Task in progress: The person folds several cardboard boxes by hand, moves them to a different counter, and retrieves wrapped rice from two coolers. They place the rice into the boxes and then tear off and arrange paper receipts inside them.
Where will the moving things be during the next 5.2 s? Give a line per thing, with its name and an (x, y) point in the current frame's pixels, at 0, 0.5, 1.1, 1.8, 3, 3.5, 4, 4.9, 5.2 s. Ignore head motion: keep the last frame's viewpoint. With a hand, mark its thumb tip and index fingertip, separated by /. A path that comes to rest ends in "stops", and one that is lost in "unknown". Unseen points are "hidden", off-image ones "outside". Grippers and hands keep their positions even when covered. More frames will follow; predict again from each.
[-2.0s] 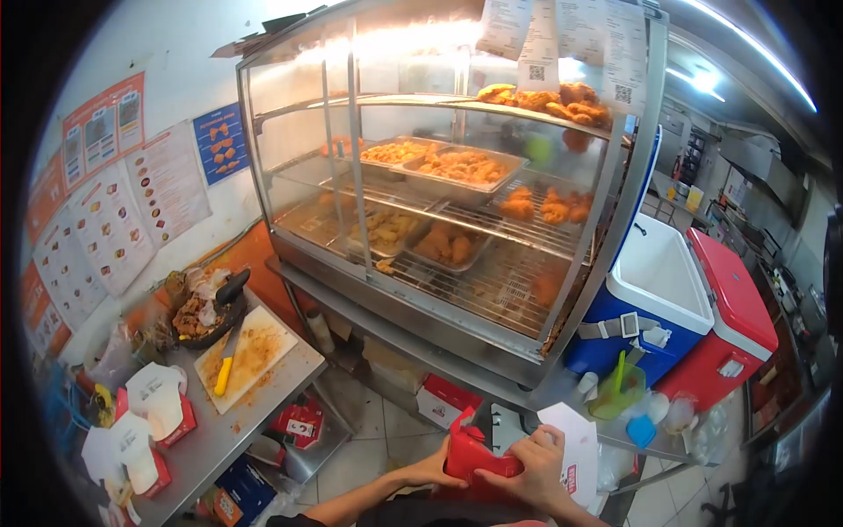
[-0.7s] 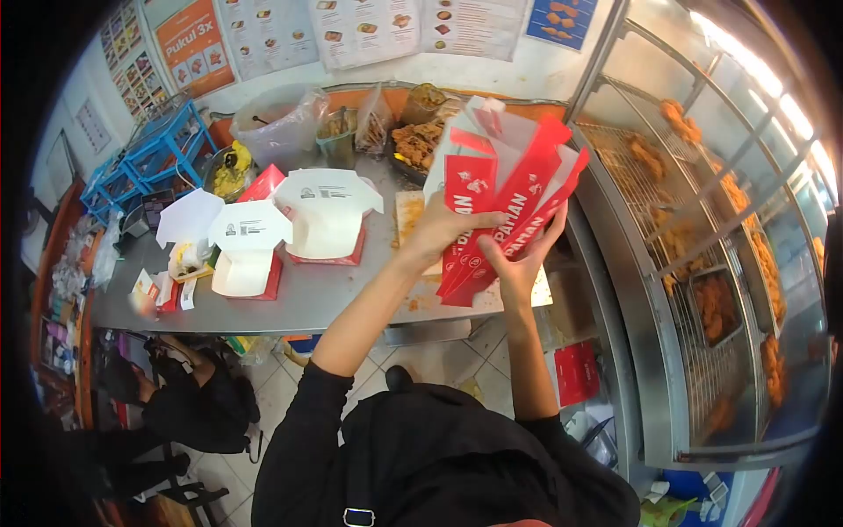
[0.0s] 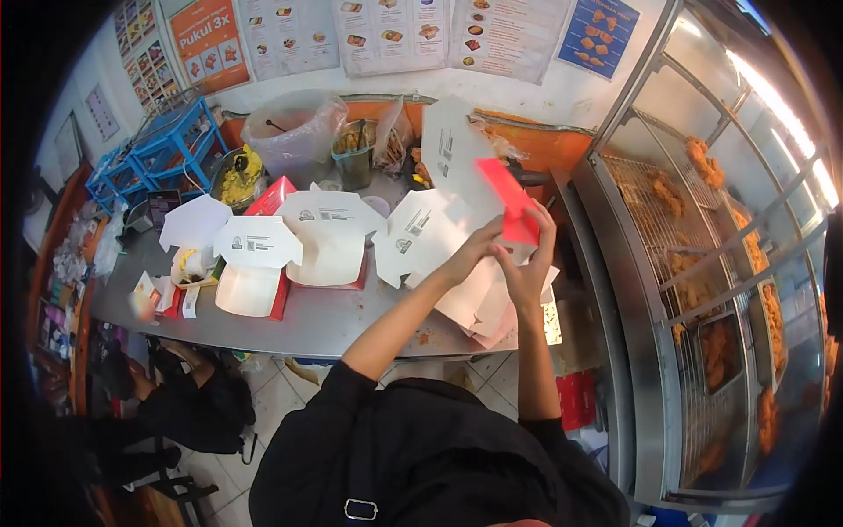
red and white takeaway box: (485, 184) (504, 198) (558, 313) (320, 438) (124, 376) (91, 321) (86, 295) (132, 303) (163, 305)
small white-yellow and red snack boxes: (155, 296) (155, 296) (155, 296) (155, 296) (155, 296) (150, 290) (134, 283) (99, 272) (99, 272)
left hand: (493, 234)/(511, 213) (510, 207)/(528, 201) (542, 342)/(542, 314) (299, 481)/(292, 446) (116, 389)/(116, 384) (95, 319)/(94, 305) (82, 293)/(77, 285) (140, 309)/(156, 294) (179, 317)/(198, 291)
right hand: (498, 241)/(537, 209) (557, 258)/(560, 249) (574, 271)/(572, 243) (392, 421)/(382, 353) (128, 324)/(121, 297) (147, 301)/(135, 272) (138, 300)/(121, 271) (227, 227)/(230, 226) (233, 236)/(241, 234)

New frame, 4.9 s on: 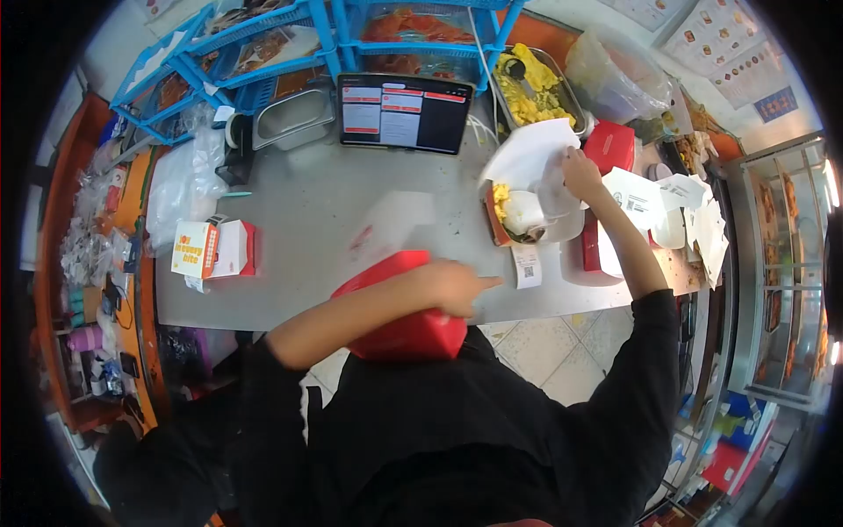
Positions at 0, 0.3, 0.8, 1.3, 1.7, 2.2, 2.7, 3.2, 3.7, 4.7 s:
red and white takeaway box: (399, 296) (419, 273) (324, 340) (287, 356) (257, 337) (217, 306) (212, 327) (349, 368) (375, 329) (430, 323)
open meal box with rice and egg: (529, 188) (532, 192) (342, 219) (276, 208) stops
white paper receipt: (527, 265) (527, 265) (372, 275) (300, 267) stops
left hand: (463, 307)/(497, 272) (489, 289)/(515, 245) (364, 295)/(362, 273) (277, 306)/(275, 301) (185, 351)/(199, 332) (202, 354)/(177, 327) (235, 348)/(210, 330) (321, 407)/(307, 341) (343, 406)/(244, 311) (399, 332)/(369, 298)
right hand: (565, 165)/(564, 163) (561, 175)/(562, 171) (392, 193)/(394, 190) (382, 149)/(400, 136) (401, 163)/(414, 136) (294, 331)/(287, 316) (259, 366)/(260, 365) (352, 365)/(332, 326) (432, 339)/(437, 291) (479, 274)/(473, 275)

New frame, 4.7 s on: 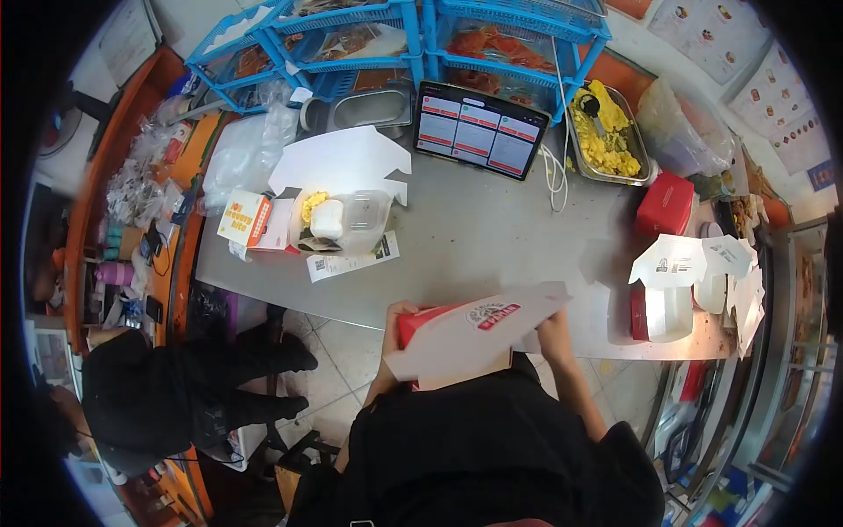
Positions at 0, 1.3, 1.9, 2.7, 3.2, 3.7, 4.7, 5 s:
red and white takeaway box: (468, 340) (451, 334) (465, 330) (493, 336) (514, 303) (534, 290) (523, 304) (503, 321)
left hand: (437, 342)/(415, 303) (411, 346)/(391, 328) (422, 355)/(407, 315) (460, 341)/(460, 308) (478, 314)/(453, 285) (574, 332)/(562, 313) (551, 332)/(550, 318) (533, 347)/(540, 342)
right hand: (525, 302)/(519, 302) (472, 315)/(473, 301) (489, 314)/(495, 306) (532, 316)/(537, 316) (554, 301)/(563, 301) (578, 293)/(578, 296) (561, 316)/(560, 325) (542, 340)/(538, 347)

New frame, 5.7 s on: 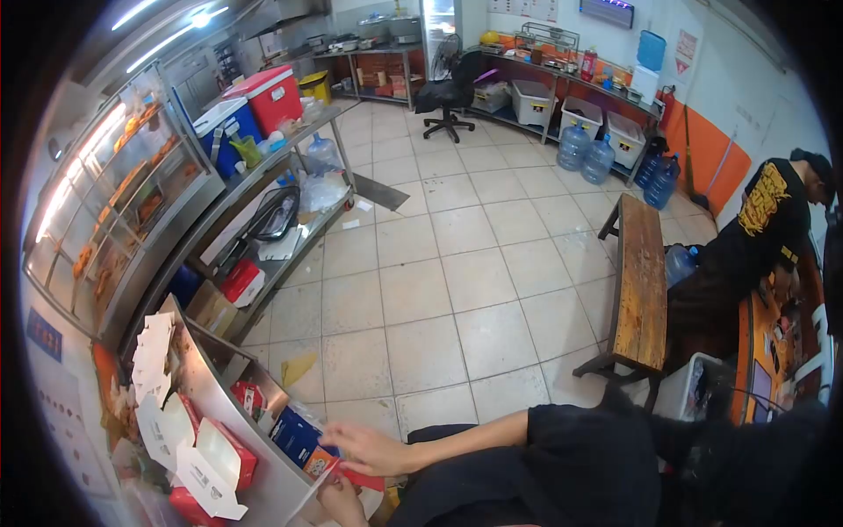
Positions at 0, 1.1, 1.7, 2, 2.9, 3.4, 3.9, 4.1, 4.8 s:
red and white takeaway box: (345, 487) outside outside stops
red and white takeaway box: (154, 356) (154, 356) (146, 365) (156, 360) outside outside outside outside hidden
open red and white takeaway box: (217, 468) (209, 474) outside stops
left hand: (339, 467)/(340, 464) outside outside outside outside outside outside outside unknown
right hand: (343, 460)/(333, 443) (234, 481)/(221, 482) (167, 402)/(150, 386) (162, 371)/(160, 359) outside outside outside outside unknown

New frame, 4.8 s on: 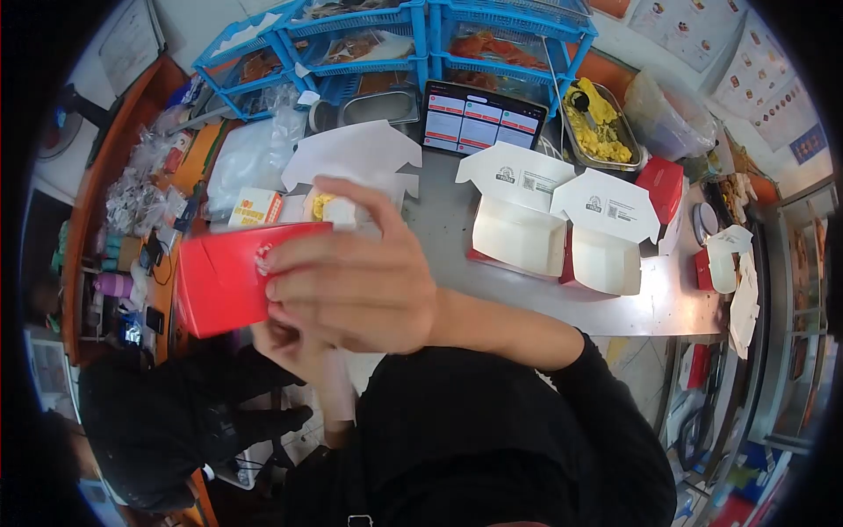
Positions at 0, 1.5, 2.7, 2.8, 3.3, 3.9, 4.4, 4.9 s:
red and white takeaway box: (519, 213) (519, 213) (519, 213) (519, 213) (519, 213) (466, 202) (470, 137) (470, 137)
red and white takeaway box: (250, 277) (294, 275) (732, 241) (704, 267) (680, 257) (666, 255) (667, 258) (621, 183)
open red and white takeaway box: (605, 235) (605, 235) (605, 235) (605, 235) (609, 229) (558, 198) (466, 296) (475, 219)
left hand: (285, 297)/(246, 271) (313, 284)/(318, 253) (707, 325)/(742, 314) (694, 325)/(724, 321) (632, 279)/(637, 243) (551, 251)/(550, 227) (438, 341)/(454, 335) (461, 295)/(467, 274)
right hand: (298, 318)/(299, 302) (344, 299)/(350, 263) (730, 291)/(724, 265) (714, 299)/(711, 279) (690, 285)/(692, 265) (678, 285)/(682, 271) (679, 292)/(682, 279) (650, 233)/(660, 216)

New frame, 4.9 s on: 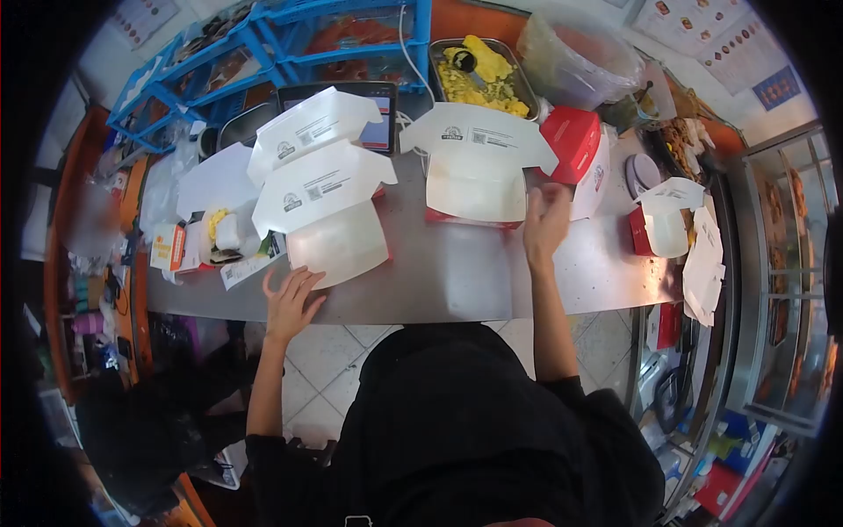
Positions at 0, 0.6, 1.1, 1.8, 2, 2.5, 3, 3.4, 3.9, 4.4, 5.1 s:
flat red and white box blank: (703, 266) (703, 266) (703, 266) (703, 266) (703, 266) (723, 234) (723, 262) (691, 342) (642, 396) (622, 343) (613, 322)
flat red and white box blank: hidden hidden hidden hidden hidden (582, 396) (582, 396) (582, 396) (582, 396) (591, 409) (625, 391)
open red and white takeaway box: (663, 217) (663, 217) (663, 217) (574, 165) (570, 153) (570, 153) (570, 153) (570, 153) (570, 153) hidden hidden
red and white takeaway box: (572, 148) (619, 215) (494, 244) (492, 215) (492, 215) (492, 215) (492, 215) (492, 215) (492, 215) hidden hidden
left hand: (322, 295)/(322, 275) (519, 313)/(533, 276) (452, 316)/(429, 251) (470, 292)/(421, 263) (474, 305)/(439, 294) (711, 290)/(723, 286) (738, 257)/(734, 246) (702, 348)/(695, 352) (657, 389)/(650, 390) (630, 338)/(630, 337) (620, 318)/(622, 313)
right hand: (543, 198)/(556, 176) (675, 261)/(670, 239) (559, 249)/(575, 216) (609, 218)/(622, 206) (675, 272)/(694, 266) (741, 274)/(737, 272) (679, 327)/(659, 317) (616, 371)/(601, 369) (573, 454)/(558, 454) (594, 406)/(599, 416) (626, 405)/(628, 404)

